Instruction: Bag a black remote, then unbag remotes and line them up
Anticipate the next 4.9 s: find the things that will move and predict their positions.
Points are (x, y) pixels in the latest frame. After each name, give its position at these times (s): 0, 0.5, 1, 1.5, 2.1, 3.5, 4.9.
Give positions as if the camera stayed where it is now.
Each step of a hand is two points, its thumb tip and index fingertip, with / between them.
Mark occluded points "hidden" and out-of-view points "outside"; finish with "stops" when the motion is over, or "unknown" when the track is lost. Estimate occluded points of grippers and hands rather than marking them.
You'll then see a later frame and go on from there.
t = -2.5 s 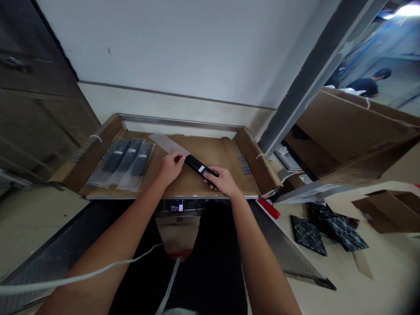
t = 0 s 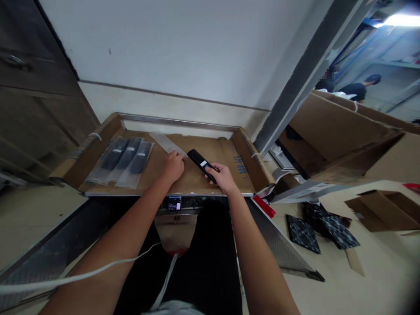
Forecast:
translucent plastic sleeve: (168, 145) (167, 146) (170, 146) (171, 144) (165, 146) (182, 146) (196, 148)
left hand: (181, 160)/(184, 161) (183, 159)/(186, 160) (181, 159)/(186, 156) (180, 161)/(184, 155) (182, 161)/(188, 155) (186, 159)/(187, 155) (200, 162)/(198, 163)
right hand: (206, 168)/(205, 168) (206, 167)/(205, 168) (205, 169)/(203, 169) (204, 170)/(202, 170) (203, 168)/(201, 169) (202, 170)/(200, 169) (203, 170)/(205, 158)

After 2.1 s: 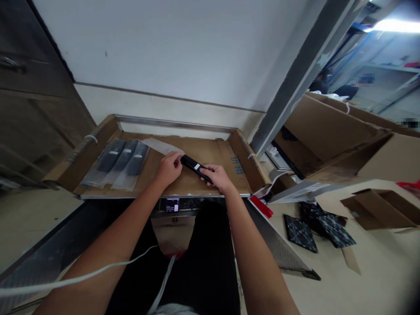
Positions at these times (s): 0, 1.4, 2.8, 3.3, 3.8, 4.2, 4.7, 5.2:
translucent plastic sleeve: (162, 148) (178, 147) (192, 149) (197, 151) stops
left hand: (179, 162)/(185, 156) (183, 160)/(184, 157) (197, 163)/(195, 164) (174, 224)/(179, 211) (163, 219)/(165, 209) (157, 211)/(160, 210) (165, 186)/(163, 193) (196, 163)/(196, 158)
right hand: (200, 169)/(198, 170) (199, 171)/(197, 170) (200, 171)/(202, 159) (201, 168)/(207, 163) stops

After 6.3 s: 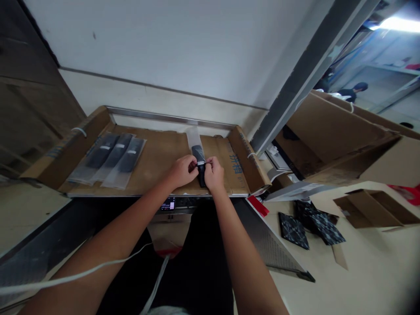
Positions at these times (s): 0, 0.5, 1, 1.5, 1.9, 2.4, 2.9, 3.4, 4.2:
black remote with white label: (200, 164) (200, 165) (198, 163) (192, 157) (190, 154) (188, 150) stops
translucent plastic sleeve: (195, 144) (195, 145) (195, 149) (189, 147) (187, 147) (187, 149) (186, 151) (189, 152) (189, 153)
left hand: (196, 168)/(197, 167) (196, 170)/(196, 170) (198, 170)/(197, 171) (190, 160)/(189, 162) (192, 162)/(190, 165) (194, 169)/(194, 171) (197, 164)/(194, 166) (188, 162)/(192, 161) (179, 155)/(183, 150)
right hand: (209, 164)/(205, 163) (208, 165)/(205, 166) (208, 162)/(206, 165) (199, 173)/(198, 161) (196, 169)/(199, 163) (198, 166)/(198, 165) (198, 167)/(194, 162) (208, 167)/(205, 164) (199, 173)/(196, 172)

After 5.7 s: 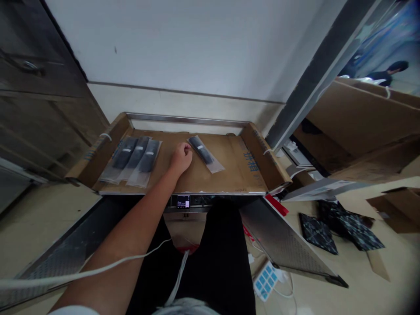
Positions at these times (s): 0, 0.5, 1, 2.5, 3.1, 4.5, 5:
black remote with white label: (201, 150) (201, 150) (201, 150) (204, 150) (206, 150) (203, 152) (162, 151)
translucent plastic sleeve: (205, 154) (205, 154) (205, 154) (206, 153) (208, 153) (203, 158) (161, 156)
left hand: (188, 152)/(190, 149) (188, 152)/(190, 149) (189, 150)/(191, 150) (196, 149)/(198, 148) (197, 154)/(203, 153) (208, 152)/(208, 151) (169, 153)/(169, 152)

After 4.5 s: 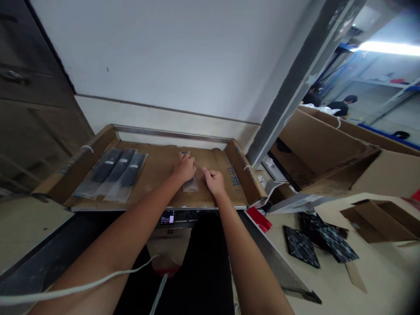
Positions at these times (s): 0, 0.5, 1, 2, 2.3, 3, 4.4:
black remote with white label: (188, 165) (147, 164) (143, 166) (143, 166) (143, 166) (141, 164) (179, 179)
translucent plastic sleeve: (188, 171) (146, 169) (141, 171) (141, 171) (141, 171) (139, 170) (175, 186)
left hand: (193, 166)/(194, 165) (154, 165)/(155, 165) (179, 174)/(177, 175) (170, 165)/(167, 164) (168, 167)/(172, 163) (154, 156)/(158, 152) (190, 176)/(191, 170)
right hand: (203, 168)/(201, 177) (204, 169)/(202, 176) (205, 168)/(205, 177) (211, 165)/(214, 174) (209, 165)/(211, 172) (210, 165)/(212, 171) (197, 158)/(199, 170)

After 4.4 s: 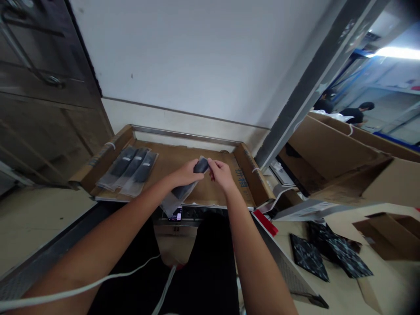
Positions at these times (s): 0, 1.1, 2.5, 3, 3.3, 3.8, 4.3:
black remote with white label: (191, 178) (190, 161) (187, 169) (189, 180) (181, 185) (175, 166) (176, 166)
translucent plastic sleeve: (187, 184) (192, 158) (198, 147) (209, 168) (217, 167) stops
left hand: (201, 176)/(203, 170) (197, 173)/(194, 168) (190, 177)/(190, 176) (189, 185)/(191, 167) (177, 191)/(180, 171) (176, 172)/(172, 165) (176, 172)/(173, 167)
right hand: (209, 158)/(210, 170) (206, 137)/(203, 134) (181, 159)/(189, 161) (205, 167)/(197, 167) (215, 163)/(210, 161) (225, 173)/(229, 170) (209, 164)/(218, 159)

